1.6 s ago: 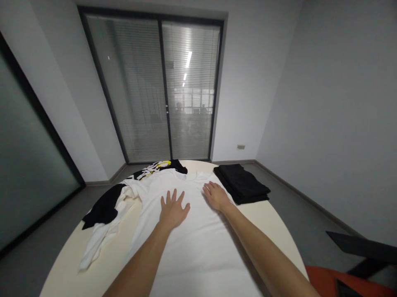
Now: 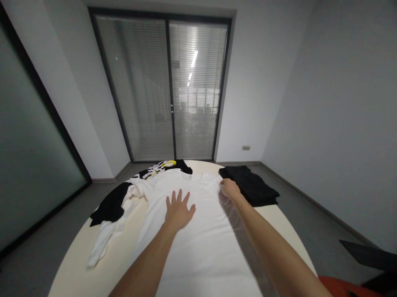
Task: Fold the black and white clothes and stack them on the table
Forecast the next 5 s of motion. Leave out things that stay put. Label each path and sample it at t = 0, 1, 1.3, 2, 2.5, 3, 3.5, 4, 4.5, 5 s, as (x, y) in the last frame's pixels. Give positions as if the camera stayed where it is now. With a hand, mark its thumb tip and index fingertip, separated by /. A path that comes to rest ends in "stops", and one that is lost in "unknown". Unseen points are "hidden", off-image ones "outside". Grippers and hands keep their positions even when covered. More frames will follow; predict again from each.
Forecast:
white T-shirt: (197, 224) (197, 224) (197, 224) (195, 224) (195, 223) (196, 221) (196, 220) (196, 221) (194, 230) (196, 238)

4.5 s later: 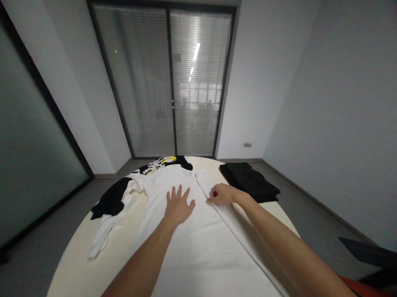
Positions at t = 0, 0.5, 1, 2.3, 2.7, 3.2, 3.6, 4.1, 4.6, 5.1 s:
white T-shirt: (194, 224) (195, 232) (194, 230) (183, 213) (183, 212) (182, 212) (181, 211) (186, 220) (188, 228) (185, 229)
left hand: (193, 201)/(188, 188) (192, 200)/(194, 190) (192, 200)/(194, 193) (221, 220)/(223, 218) (214, 215)/(218, 215) (212, 221)/(214, 220) (208, 218)/(213, 218) (210, 220)/(215, 222) (230, 267)/(237, 266) (208, 231)/(205, 213)
right hand: (208, 201)/(214, 201) (228, 230)/(229, 226) (213, 202)/(215, 203) (201, 176)/(199, 176) (200, 174)/(197, 174) (200, 175)/(198, 172) unknown

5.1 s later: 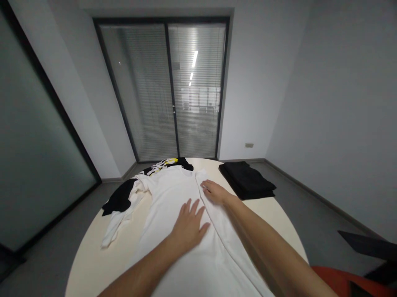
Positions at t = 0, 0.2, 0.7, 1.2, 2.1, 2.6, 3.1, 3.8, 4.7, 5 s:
left hand: (206, 223)/(204, 208) (183, 199)/(178, 188) (181, 192)/(178, 184) (226, 241)/(230, 235) outside/(242, 288) outside outside outside outside outside/(255, 277)
right hand: (204, 189)/(200, 186) (197, 191)/(197, 183) (198, 186)/(200, 180) (211, 190)/(208, 189) (215, 201)/(211, 197) (207, 201)/(209, 198) (206, 191)/(206, 194) (205, 193)/(204, 194) (211, 197)/(204, 191) (213, 194)/(208, 188)

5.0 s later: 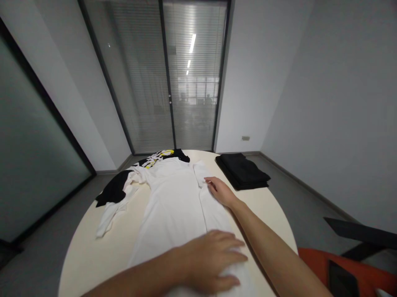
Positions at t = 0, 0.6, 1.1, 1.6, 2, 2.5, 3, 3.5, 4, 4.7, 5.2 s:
white T-shirt: (183, 214) (181, 209) (181, 204) (181, 205) (182, 207) (182, 207) (183, 203) (183, 204) (184, 210) (201, 209) (201, 208)
left hand: (237, 283)/(247, 260) (211, 223)/(216, 208) (210, 221)/(211, 206) (208, 223)/(208, 202) (208, 224)/(208, 202) (208, 228)/(208, 203) (207, 231)/(209, 203) (210, 229)/(212, 203) (224, 269)/(242, 255) (258, 274)/(268, 257) (224, 238)/(228, 230)
right hand: (209, 185)/(204, 179) (204, 175)/(203, 176) (193, 168)/(198, 168) (198, 163)/(196, 163) (196, 172)/(195, 169) (201, 169)/(201, 167) (202, 164)/(201, 161) (196, 167)/(195, 166) (198, 177)/(197, 172) (211, 177)/(211, 171) (209, 176)/(210, 170)

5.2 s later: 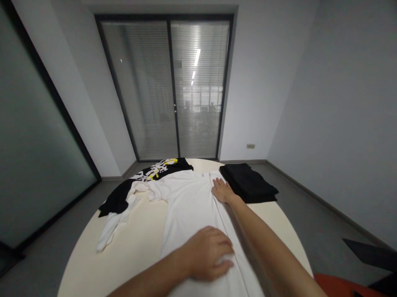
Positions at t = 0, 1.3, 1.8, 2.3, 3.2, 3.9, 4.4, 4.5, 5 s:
left hand: (229, 261)/(233, 251) (153, 195)/(152, 189) (153, 193)/(150, 188) (153, 194)/(156, 190) (154, 192)/(149, 182) (156, 192)/(162, 182) (160, 194)/(168, 182) (159, 194)/(167, 182) (172, 200)/(184, 192)

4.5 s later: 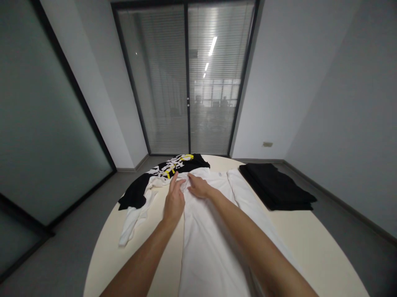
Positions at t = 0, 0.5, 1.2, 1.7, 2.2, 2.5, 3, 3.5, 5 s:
left hand: (178, 193)/(186, 181) (192, 200)/(205, 193) (180, 197)/(183, 194) (188, 201)/(186, 193) (190, 198)/(185, 193) (188, 200)/(185, 192) (185, 197)/(186, 194) (186, 196)/(188, 198) (188, 199)/(188, 199)
right hand: (189, 188)/(187, 175) (193, 170)/(191, 170) (197, 171)/(195, 169) (195, 173)/(190, 170) (193, 183)/(196, 183) (197, 202)/(198, 198) (202, 192)/(198, 190) (201, 198)/(200, 186) (190, 174)/(194, 170)

